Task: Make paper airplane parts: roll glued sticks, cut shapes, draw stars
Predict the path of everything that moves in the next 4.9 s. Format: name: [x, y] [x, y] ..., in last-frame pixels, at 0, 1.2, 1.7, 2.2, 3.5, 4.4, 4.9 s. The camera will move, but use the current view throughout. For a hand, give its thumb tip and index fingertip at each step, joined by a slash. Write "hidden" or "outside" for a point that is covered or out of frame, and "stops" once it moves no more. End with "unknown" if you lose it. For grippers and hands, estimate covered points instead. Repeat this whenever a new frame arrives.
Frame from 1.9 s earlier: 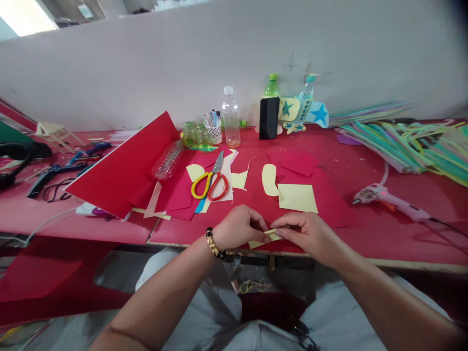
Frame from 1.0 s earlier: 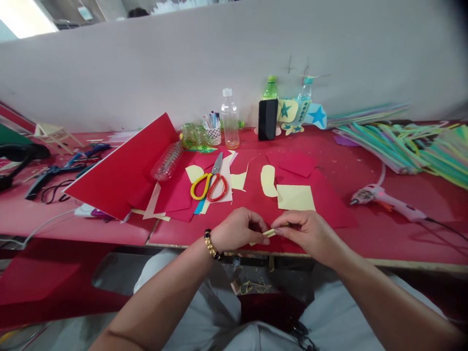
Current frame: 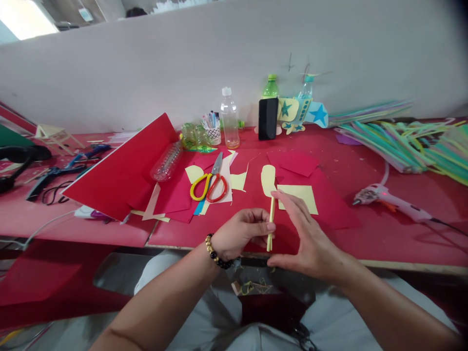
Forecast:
rolled yellow paper stick: [271, 223] [277, 234] [273, 240] [265, 233] [256, 235] stops
left hand: [280, 227]/[269, 226] [291, 241]/[276, 241] [282, 244]/[271, 228] [272, 239]/[263, 225] [261, 239]/[260, 235] [251, 239]/[257, 240] [250, 241]/[251, 242]
right hand: [270, 257]/[277, 194] [282, 217]/[280, 211] [273, 220]/[274, 212] [273, 216]/[267, 210] [263, 215]/[261, 219] [274, 237]/[259, 233] [277, 242]/[261, 236]

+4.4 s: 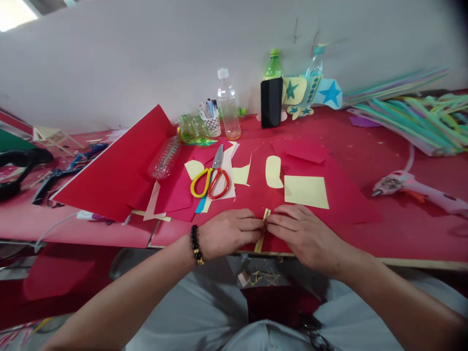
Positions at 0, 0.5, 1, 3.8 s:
left hand: [257, 238]/[264, 239] [256, 240]/[257, 241] [257, 244]/[265, 241] [262, 248]/[267, 242]

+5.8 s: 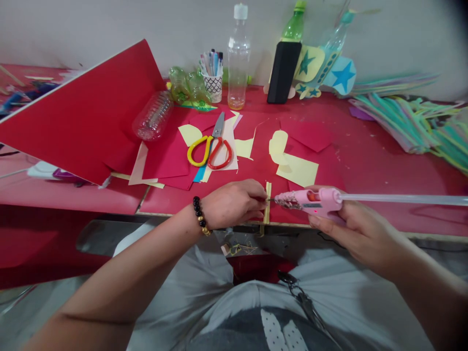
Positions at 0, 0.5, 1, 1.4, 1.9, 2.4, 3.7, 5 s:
pink hot glue gun: hidden hidden [313, 219] [315, 226] [317, 235] [355, 234] [377, 200] [347, 207]

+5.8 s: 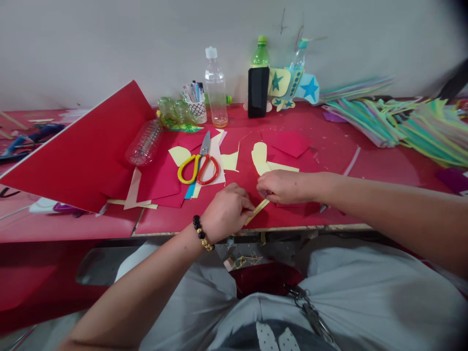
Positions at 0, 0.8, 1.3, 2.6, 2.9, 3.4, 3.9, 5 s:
left hand: [254, 211]/[256, 215] [244, 204]/[247, 207] [243, 206]/[247, 211] [240, 211]/[250, 212] [240, 210]/[249, 211] [240, 210]/[247, 212] [239, 210]/[246, 212] [257, 211]/[258, 211]
right hand: [269, 197]/[269, 200] [271, 200]/[271, 203] [275, 201]/[270, 207] [277, 208]/[270, 211] [277, 208]/[268, 213] [279, 209]/[268, 214] [279, 209]/[268, 212] [264, 207]/[271, 213]

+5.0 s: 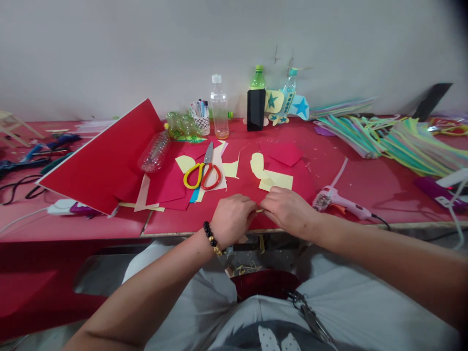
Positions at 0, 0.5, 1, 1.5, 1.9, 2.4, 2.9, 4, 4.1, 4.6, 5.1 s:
rolled yellow paper stick: [258, 210] [259, 211] [260, 210] [261, 205] [262, 202] [270, 209] [273, 208] [278, 206] stops
left hand: [256, 213]/[256, 214] [256, 213]/[258, 213] [259, 217]/[255, 220] [261, 213]/[250, 213] [262, 207]/[253, 208] [267, 213]/[267, 210] [265, 211]/[267, 207] [272, 208]/[274, 208] [272, 209]/[274, 207] [273, 209]/[274, 205] [269, 205]/[271, 205]
right hand: [262, 209]/[268, 215] [263, 209]/[265, 214] [267, 207]/[269, 213] [268, 204]/[273, 210] [269, 202]/[272, 205] [281, 210]/[282, 216] [289, 209]/[288, 213] [290, 208]/[288, 210] [290, 207]/[290, 211] [289, 207]/[288, 211] [292, 205]/[289, 207]

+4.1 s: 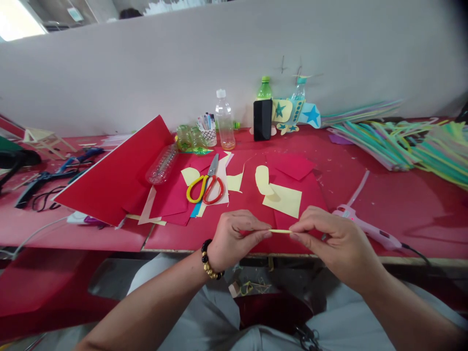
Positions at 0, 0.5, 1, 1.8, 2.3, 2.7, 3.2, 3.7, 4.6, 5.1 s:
rolled yellow paper stick: [279, 231] [279, 231] [279, 229] [279, 225] [268, 212] [272, 217] [285, 228] [307, 185] [301, 171] [304, 171]
left hand: [272, 235]/[275, 232] [273, 234]/[275, 229] [269, 230]/[272, 228] [265, 226]/[268, 224] [256, 215]/[258, 214] [259, 220]/[262, 217] [272, 229]/[275, 225] [257, 212]/[262, 206] [257, 212]/[263, 208] [256, 213]/[261, 210]
right hand: [294, 233]/[293, 238] [292, 234]/[290, 238] [296, 232]/[292, 233] [306, 229]/[302, 221] unknown

